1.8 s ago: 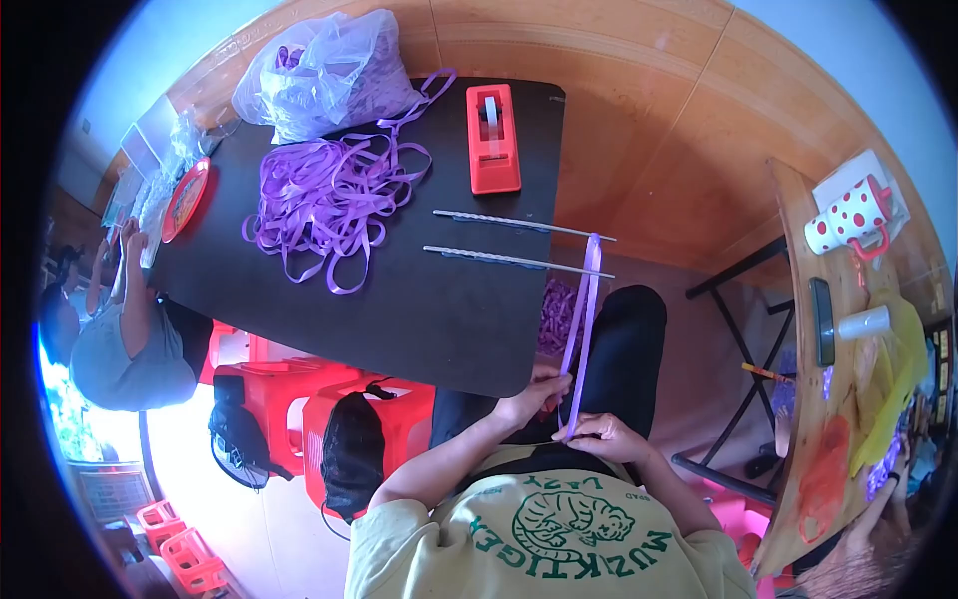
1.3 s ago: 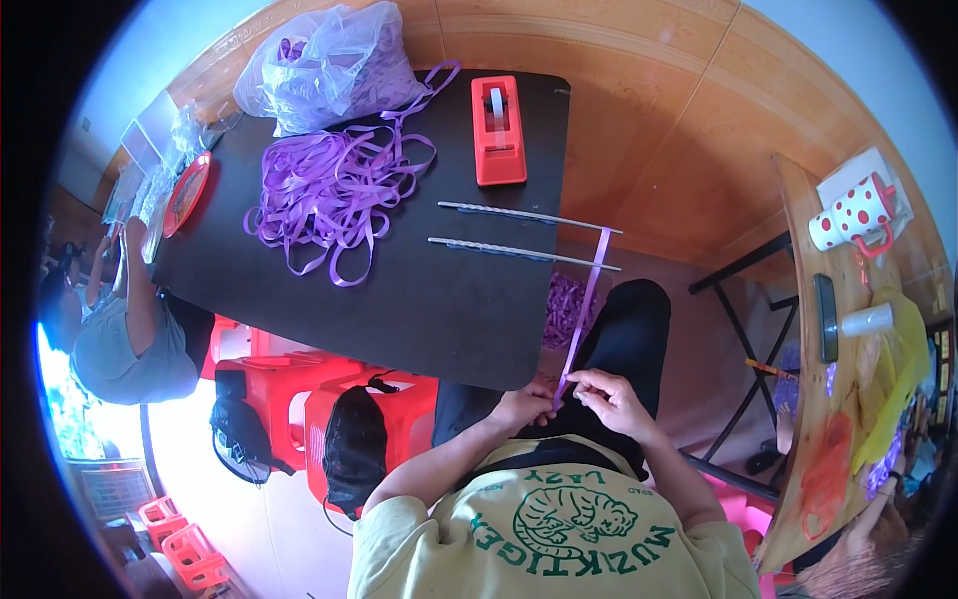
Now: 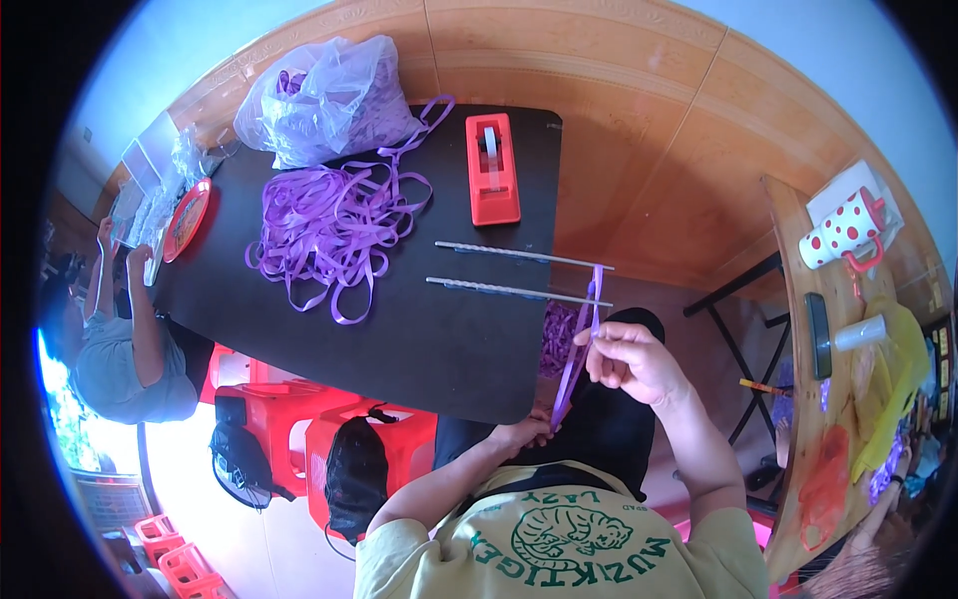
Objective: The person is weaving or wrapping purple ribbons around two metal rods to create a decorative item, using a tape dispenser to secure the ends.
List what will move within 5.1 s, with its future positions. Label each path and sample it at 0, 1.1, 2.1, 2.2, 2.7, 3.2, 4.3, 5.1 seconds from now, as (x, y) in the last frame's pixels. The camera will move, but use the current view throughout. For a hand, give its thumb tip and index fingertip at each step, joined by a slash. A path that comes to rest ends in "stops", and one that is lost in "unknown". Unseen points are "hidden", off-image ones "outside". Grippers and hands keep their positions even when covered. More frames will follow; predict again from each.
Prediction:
purple ribbon strip: (581, 332) (587, 333) (579, 340) (578, 337) (587, 317) (592, 301) (576, 315) (577, 309)
left hand: (554, 427)/(555, 428) (565, 401)/(568, 402) (550, 425)/(549, 428) (550, 425)/(550, 428) (580, 354)/(561, 318) (601, 298)/(599, 282) (573, 317)/(584, 320) (563, 359)/(573, 367)
right hand: (601, 338)/(584, 342) (579, 368)/(577, 371) (570, 359)/(574, 366) (571, 354)/(575, 362) (577, 354)/(575, 358) (579, 355)/(578, 368) (580, 381)/(575, 385) (572, 331)/(562, 329)

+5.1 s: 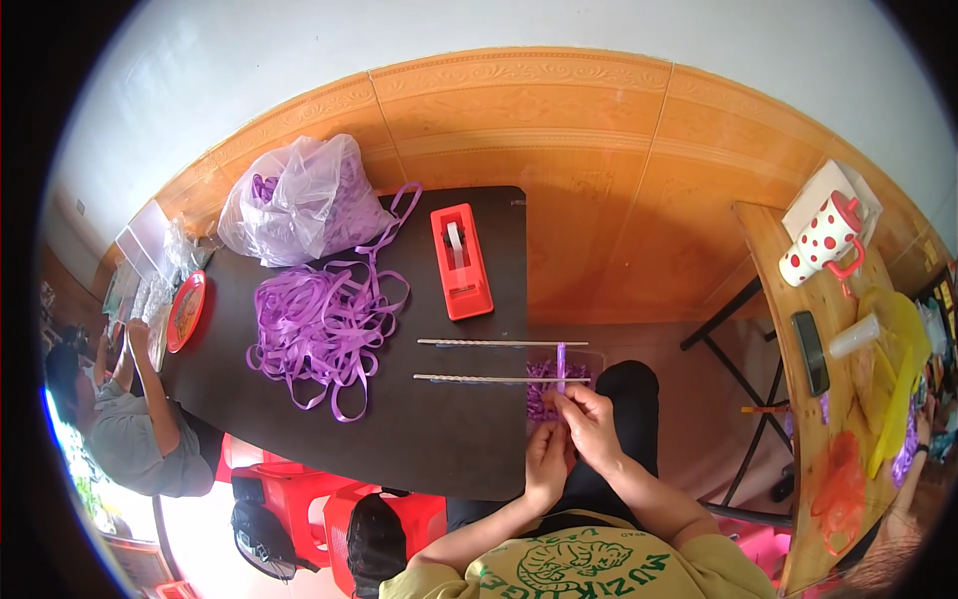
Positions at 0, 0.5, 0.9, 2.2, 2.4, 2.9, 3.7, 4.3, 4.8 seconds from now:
purple ribbon strip: (561, 379) (560, 413) (560, 419) (559, 355) (561, 356) (560, 366) (562, 388) (563, 348) (560, 363)
left hand: (554, 427)/(565, 433) (566, 475)/(580, 478) (566, 494)/(586, 504) (567, 435)/(564, 414) (561, 377)/(548, 348) (563, 385)/(575, 379) (563, 460)/(581, 456) (565, 436)/(566, 418) (559, 363)/(544, 335)
right hand: (558, 401)/(549, 400) (553, 422)/(547, 426) (580, 408)/(581, 406) (552, 317)/(551, 325) (557, 337)/(552, 343) (566, 395)/(560, 403) (568, 426)/(559, 414) (561, 331)/(566, 336) (556, 328)/(561, 331)

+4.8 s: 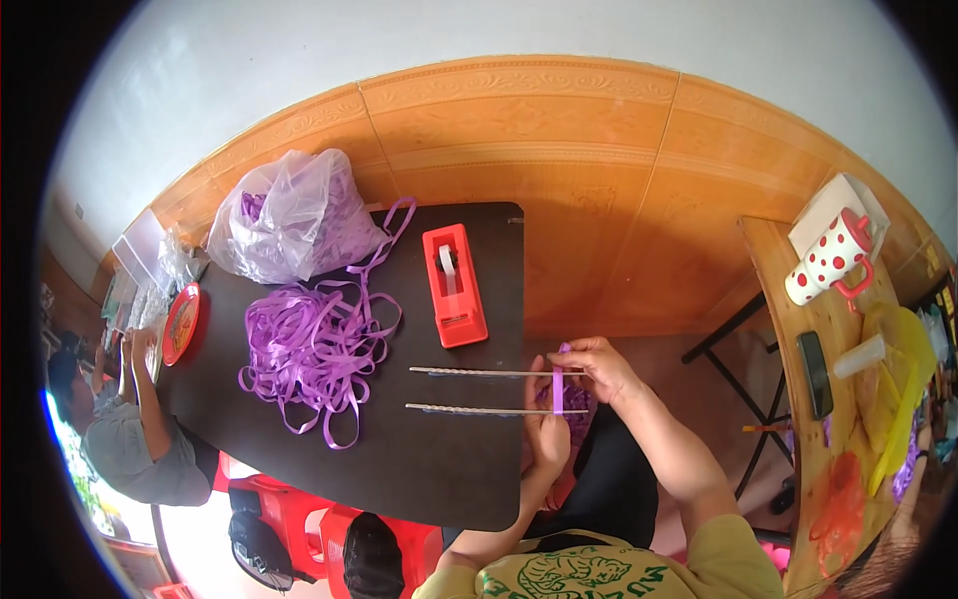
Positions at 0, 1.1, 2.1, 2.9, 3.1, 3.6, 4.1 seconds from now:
left hand: (558, 390)/(543, 361) (556, 395)/(561, 386) (556, 434)/(563, 415) (543, 418)/(565, 418) (544, 418)/(562, 418) (540, 416)/(564, 410) (547, 410)/(576, 408)
right hand: (555, 353)/(560, 356) (572, 422)/(576, 409) (560, 445)/(558, 424) (561, 448)/(560, 422) (565, 449)/(563, 423) (555, 346)/(551, 343) (459, 293)/(464, 299)

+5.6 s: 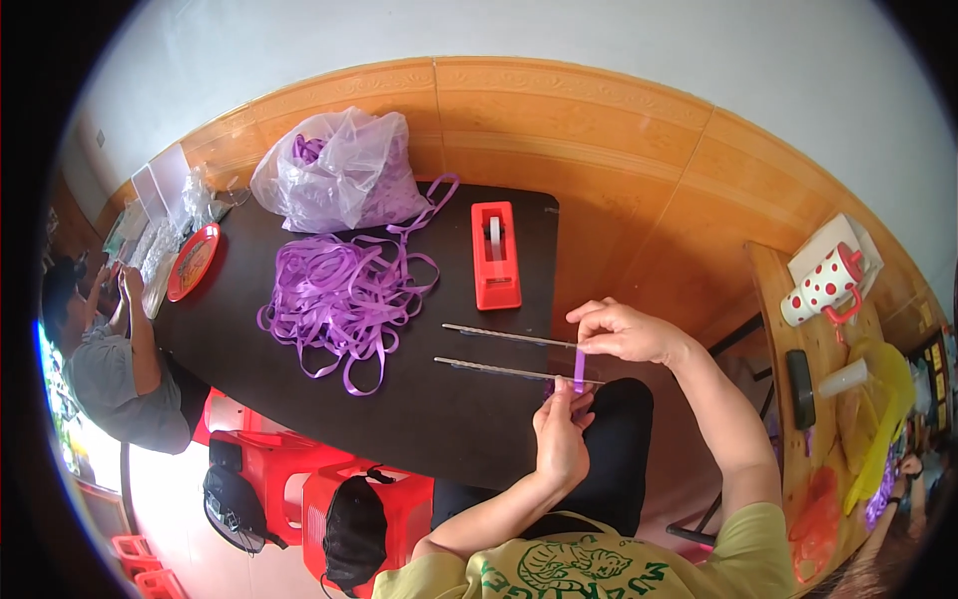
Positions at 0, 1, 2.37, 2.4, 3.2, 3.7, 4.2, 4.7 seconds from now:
left hand: (560, 382)/(581, 383) (557, 382)/(575, 388) (567, 380)/(580, 386) (567, 379)/(580, 386) (556, 374)/(576, 384) stops
right hand: (582, 348)/(587, 350) (575, 365)/(590, 364) (569, 357)/(598, 365) (571, 355)/(599, 364) (606, 349)/(609, 354) (595, 365)/(588, 366) (590, 358)/(591, 364) (581, 352)/(585, 358)

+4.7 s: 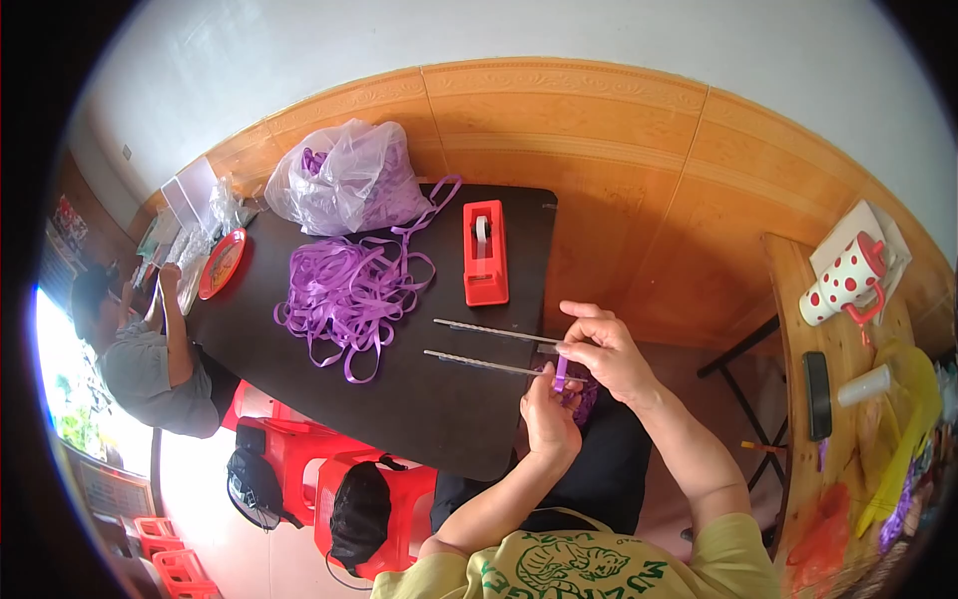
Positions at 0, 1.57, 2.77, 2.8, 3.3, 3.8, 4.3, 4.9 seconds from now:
left hand: (543, 365)/(556, 377) (548, 359)/(560, 370) (554, 366)/(563, 376) (555, 367)/(563, 377) (563, 376)/(565, 381) (569, 373)/(569, 370) (575, 369)/(577, 363) (574, 367)/(576, 368)
right hand: (564, 348)/(569, 354) (581, 365)/(581, 366) (556, 362)/(548, 363) (555, 362)/(547, 362) (554, 362)/(546, 363) (593, 330)/(585, 326) (568, 354)/(568, 354) (566, 357)/(571, 355)

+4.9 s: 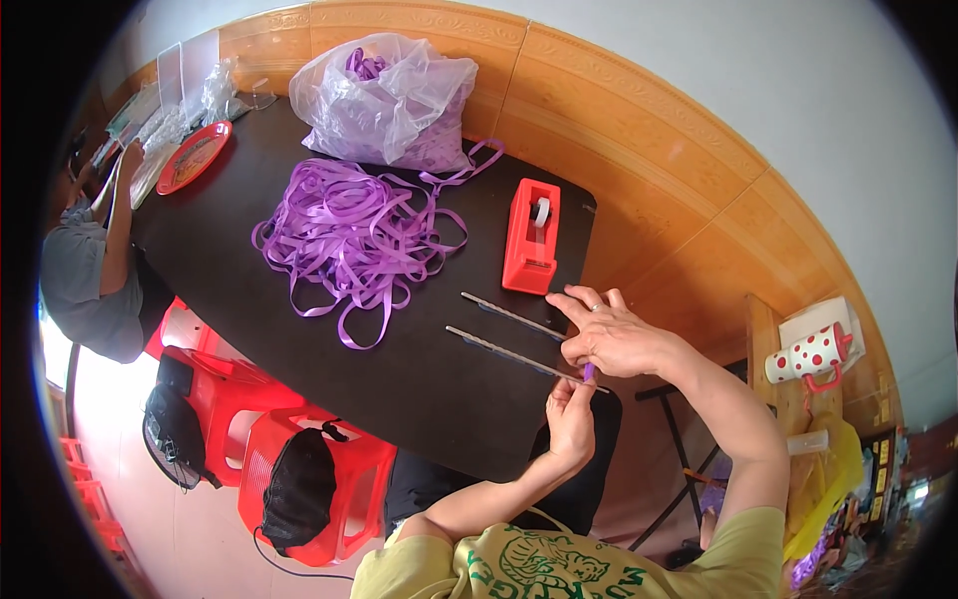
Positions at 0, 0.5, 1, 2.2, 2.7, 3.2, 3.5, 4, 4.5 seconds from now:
right hand: (587, 363)/(593, 362) (590, 367)/(596, 363) (591, 372)/(599, 368) (600, 364)/(606, 370) (596, 366)/(598, 373) (594, 361)/(596, 364) (599, 364)/(600, 369) (601, 363)/(602, 372) (604, 374)/(601, 379)

